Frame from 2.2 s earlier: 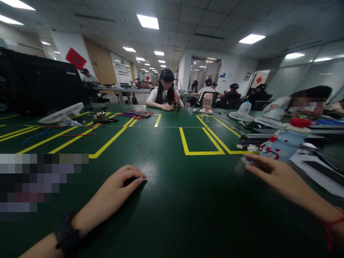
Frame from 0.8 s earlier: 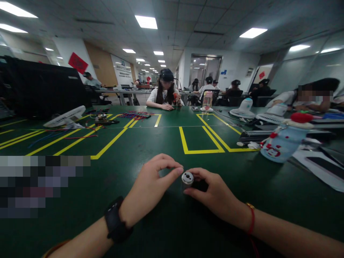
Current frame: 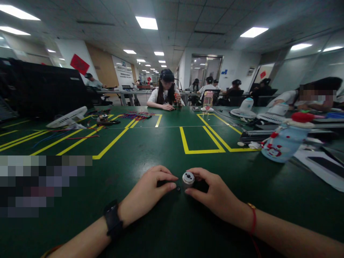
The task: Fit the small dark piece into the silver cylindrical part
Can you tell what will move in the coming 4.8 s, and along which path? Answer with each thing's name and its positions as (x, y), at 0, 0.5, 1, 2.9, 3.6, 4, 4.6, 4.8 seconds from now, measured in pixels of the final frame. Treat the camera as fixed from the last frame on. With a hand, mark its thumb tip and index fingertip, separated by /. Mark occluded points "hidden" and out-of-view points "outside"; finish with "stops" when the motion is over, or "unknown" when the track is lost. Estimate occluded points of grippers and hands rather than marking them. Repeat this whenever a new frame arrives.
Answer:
silver cylindrical part: (188, 181) (194, 179) (264, 164) (262, 164) (186, 181) (188, 179) (190, 180) (222, 165)
small dark ring piece: (178, 188) (178, 188) (178, 188) hidden hidden (187, 173) (179, 188) (179, 188)
left hand: (175, 184)/(181, 182) (143, 176)/(148, 175) (144, 175)/(148, 175) (144, 177)/(147, 175) (144, 176)/(147, 175) (185, 174)/(190, 173) (178, 185)/(182, 180) (153, 176)/(156, 174)
right hand: (188, 192)/(185, 174) (196, 189)/(192, 168) (262, 164)/(265, 157) (269, 156)/(268, 152) (190, 185)/(182, 169) (187, 190)/(184, 172) (191, 191)/(186, 169) (221, 170)/(219, 155)

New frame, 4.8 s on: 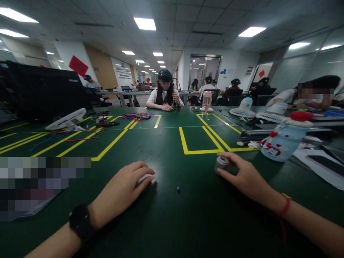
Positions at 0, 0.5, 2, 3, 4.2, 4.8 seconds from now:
silver cylindrical part: (221, 165) (255, 162) (255, 162) (189, 180) (228, 167) (260, 164)
small dark ring piece: (178, 189) (178, 189) (257, 148) (193, 172) (177, 187) (177, 187)
left hand: (151, 177)/(155, 175) (131, 173)/(128, 176) (140, 181)/(143, 170) (140, 180)/(144, 171) (151, 178)/(154, 172) (140, 182)/(144, 176)
right hand: (220, 170)/(218, 155) (248, 164)/(256, 151) (261, 153)/(258, 147) (197, 185)/(189, 167) (225, 172)/(225, 157) (187, 188)/(178, 176)

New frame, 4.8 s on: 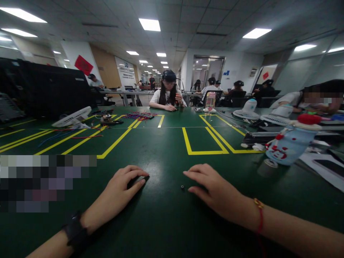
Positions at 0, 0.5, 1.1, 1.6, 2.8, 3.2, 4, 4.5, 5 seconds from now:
silver cylindrical part: (267, 168) (267, 168) (267, 168) (234, 164) (196, 181) (261, 166) (268, 168) (272, 170) (263, 166)
left hand: (146, 181)/(149, 175) (146, 181)/(149, 174) (145, 182)/(148, 174) (146, 181)/(149, 174) (186, 187)/(190, 185) (142, 177)/(145, 174) (146, 178)/(150, 177) stops
right hand: (193, 189)/(184, 176) (266, 156)/(263, 151) (272, 157)/(271, 157) (239, 165)/(233, 152) (197, 189)/(192, 170) (258, 168)/(261, 158) (246, 158)/(243, 155) (278, 158)/(279, 159) (267, 162)/(265, 156)

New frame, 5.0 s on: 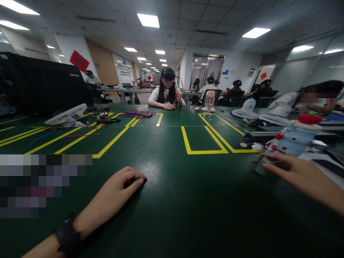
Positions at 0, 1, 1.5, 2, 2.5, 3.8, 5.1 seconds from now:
silver cylindrical part: (263, 166) (193, 182) (194, 182) (256, 167) (266, 170) (262, 169) (198, 183)
small dark ring piece: hidden (193, 173) (187, 187) (183, 188) hidden hidden (188, 185)
left hand: (144, 180)/(147, 179) (193, 172)/(196, 175) (186, 187)/(186, 188) (141, 176)/(143, 173) (141, 178)/(144, 177) (143, 179)/(145, 179) (187, 185)/(189, 186)
right hand: (267, 162)/(265, 156) (192, 192)/(190, 171) (195, 192)/(190, 173) (254, 170)/(255, 158) (186, 194)/(179, 188) (267, 169)/(263, 158) (197, 194)/(193, 174)

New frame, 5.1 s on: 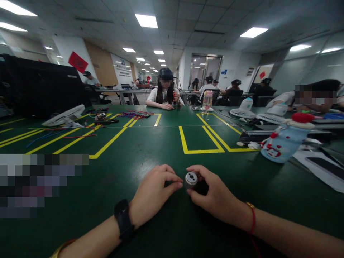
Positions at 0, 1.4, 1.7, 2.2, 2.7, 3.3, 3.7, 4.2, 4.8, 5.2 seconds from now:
silver cylindrical part: (191, 181) (260, 168) (260, 168) (259, 167) (193, 178) (185, 183) (192, 181) (259, 168) stops
small dark ring piece: (183, 184) hidden hidden hidden (196, 169) (185, 175) (182, 186) (181, 188) hidden hidden
left hand: (182, 184)/(183, 184) (136, 179)/(138, 178) (135, 179)/(138, 178) (135, 180)/(138, 179) (136, 179)/(138, 179) (185, 170)/(187, 172) (180, 189)/(185, 183) (132, 181)/(137, 177) (134, 181)/(138, 179) (135, 182)/(138, 179)
right hand: (191, 193)/(187, 173) (267, 152)/(266, 153) (268, 157)/(266, 159) (264, 160)/(265, 157) (197, 182)/(190, 166) (186, 194)/(183, 176) (193, 190)/(188, 173) (253, 173)/(258, 157) (213, 169)/(207, 167) (264, 159)/(265, 161)

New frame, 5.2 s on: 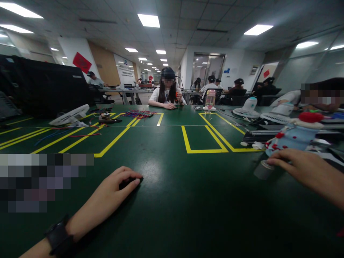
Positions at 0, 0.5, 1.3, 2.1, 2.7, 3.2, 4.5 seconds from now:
silver cylindrical part: (263, 170) (263, 170) (262, 170) (191, 181) (197, 182) (261, 169) (271, 173)
small dark ring piece: hidden hidden hidden (192, 175) (186, 186) (186, 188) hidden
left hand: (140, 181)/(143, 178) (140, 182)/(143, 177) (140, 181)/(143, 177) (173, 178)/(178, 173) (186, 186)/(188, 189) (133, 175)/(136, 173) (137, 181)/(141, 177)
right hand: (270, 160)/(271, 162) (269, 159)/(269, 161) (266, 165)/(267, 160) (192, 194)/(190, 171) (198, 192)/(195, 177) (258, 171)/(260, 159) (274, 163)/(274, 165)

